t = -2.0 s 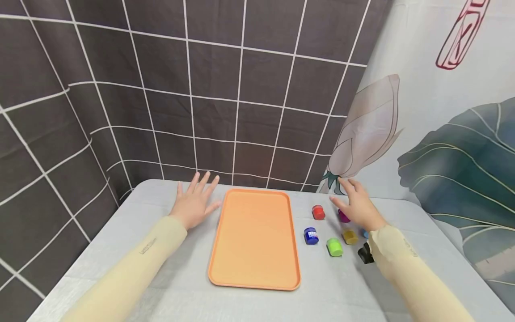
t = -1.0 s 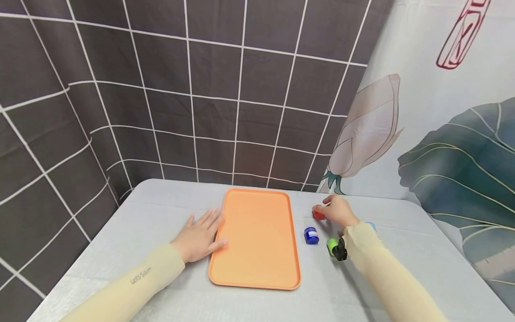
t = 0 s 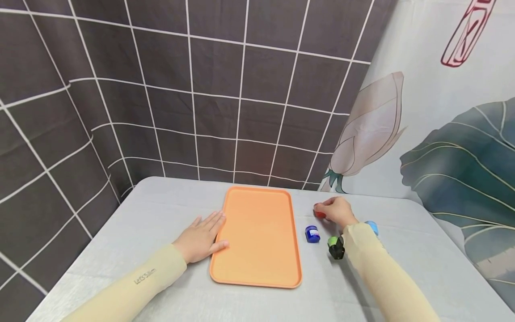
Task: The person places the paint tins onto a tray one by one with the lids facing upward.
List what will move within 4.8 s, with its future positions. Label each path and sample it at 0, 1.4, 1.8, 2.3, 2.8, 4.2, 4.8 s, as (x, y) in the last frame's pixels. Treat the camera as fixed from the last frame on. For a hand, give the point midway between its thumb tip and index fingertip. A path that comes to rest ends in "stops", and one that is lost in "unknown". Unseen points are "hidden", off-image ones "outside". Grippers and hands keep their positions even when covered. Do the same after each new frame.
red paint tin: (319, 212) (294, 197) (279, 196) (260, 195) (248, 197) (238, 204) (238, 204)
right hand: (323, 210) (298, 198) (282, 196) (263, 195) (250, 197) (240, 204) (243, 203)

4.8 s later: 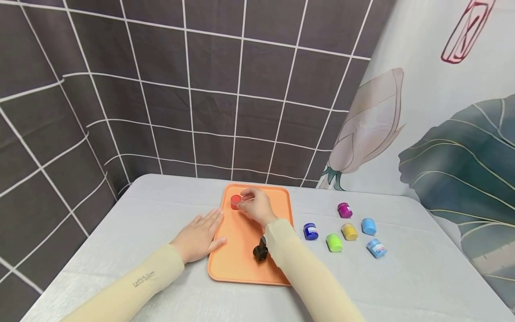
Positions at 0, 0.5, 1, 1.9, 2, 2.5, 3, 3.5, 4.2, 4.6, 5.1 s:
dark blue paint tin: (311, 232) (311, 232) (311, 232) (311, 232) (311, 232) (310, 234) (308, 232) (305, 225) (297, 211) (288, 206) (277, 203)
right hand: (242, 201) (255, 204) (276, 207) (311, 219) (312, 221) (313, 230) (312, 232) (309, 224) (300, 209) (292, 204) (279, 203)

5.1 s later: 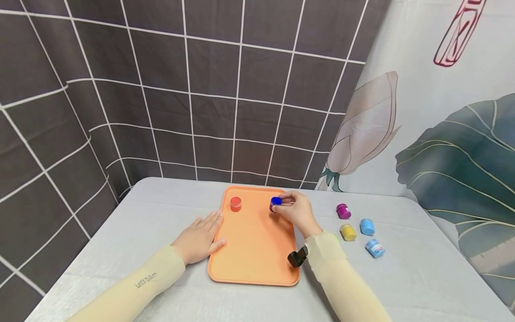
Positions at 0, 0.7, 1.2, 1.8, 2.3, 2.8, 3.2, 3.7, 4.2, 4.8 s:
dark blue paint tin: (276, 204) (259, 204) (255, 204) stops
right hand: (278, 204) (261, 204) (256, 204) (255, 205) (255, 205) (267, 199) (288, 196) (317, 197) (338, 201) (349, 207)

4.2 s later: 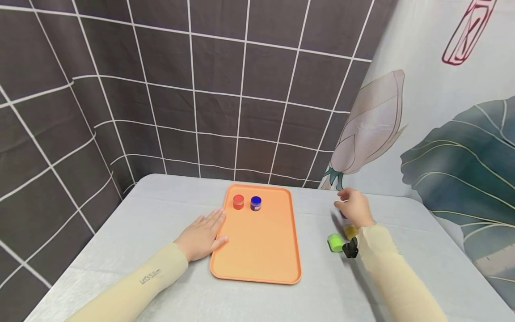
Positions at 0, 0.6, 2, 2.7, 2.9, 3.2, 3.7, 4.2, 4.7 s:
purple paint tin: (345, 211) (343, 211) (333, 201) (310, 198) (306, 198) (300, 197) (288, 195) (278, 201) (275, 205)
right hand: (341, 200) (352, 207) (337, 199) (314, 196) (309, 196) (304, 196) (291, 195) (281, 201) (278, 207)

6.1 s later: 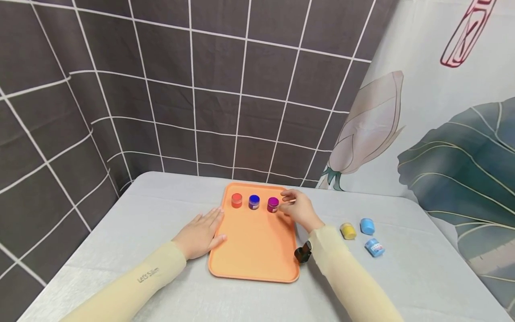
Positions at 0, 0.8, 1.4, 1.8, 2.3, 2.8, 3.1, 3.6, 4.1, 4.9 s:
lime green paint tin: (333, 241) (333, 241) (333, 241) (334, 244) (330, 241) (326, 237) (322, 231) (312, 223) (301, 224) (278, 218)
right hand: (284, 202) (316, 213) (331, 227) (336, 236) (336, 244) (330, 237) (326, 229) (315, 223) (305, 223) (282, 217)

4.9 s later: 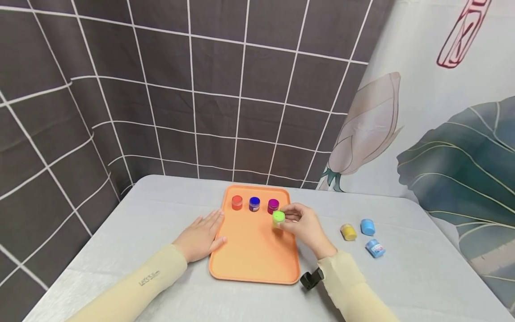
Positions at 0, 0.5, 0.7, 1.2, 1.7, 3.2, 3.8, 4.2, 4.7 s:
lime green paint tin: (278, 219) (262, 215) (256, 213) (245, 215) (240, 220) stops
right hand: (282, 218) (265, 214) (259, 213) (247, 215) (241, 219) (249, 218) (281, 215) (311, 210) (337, 211)

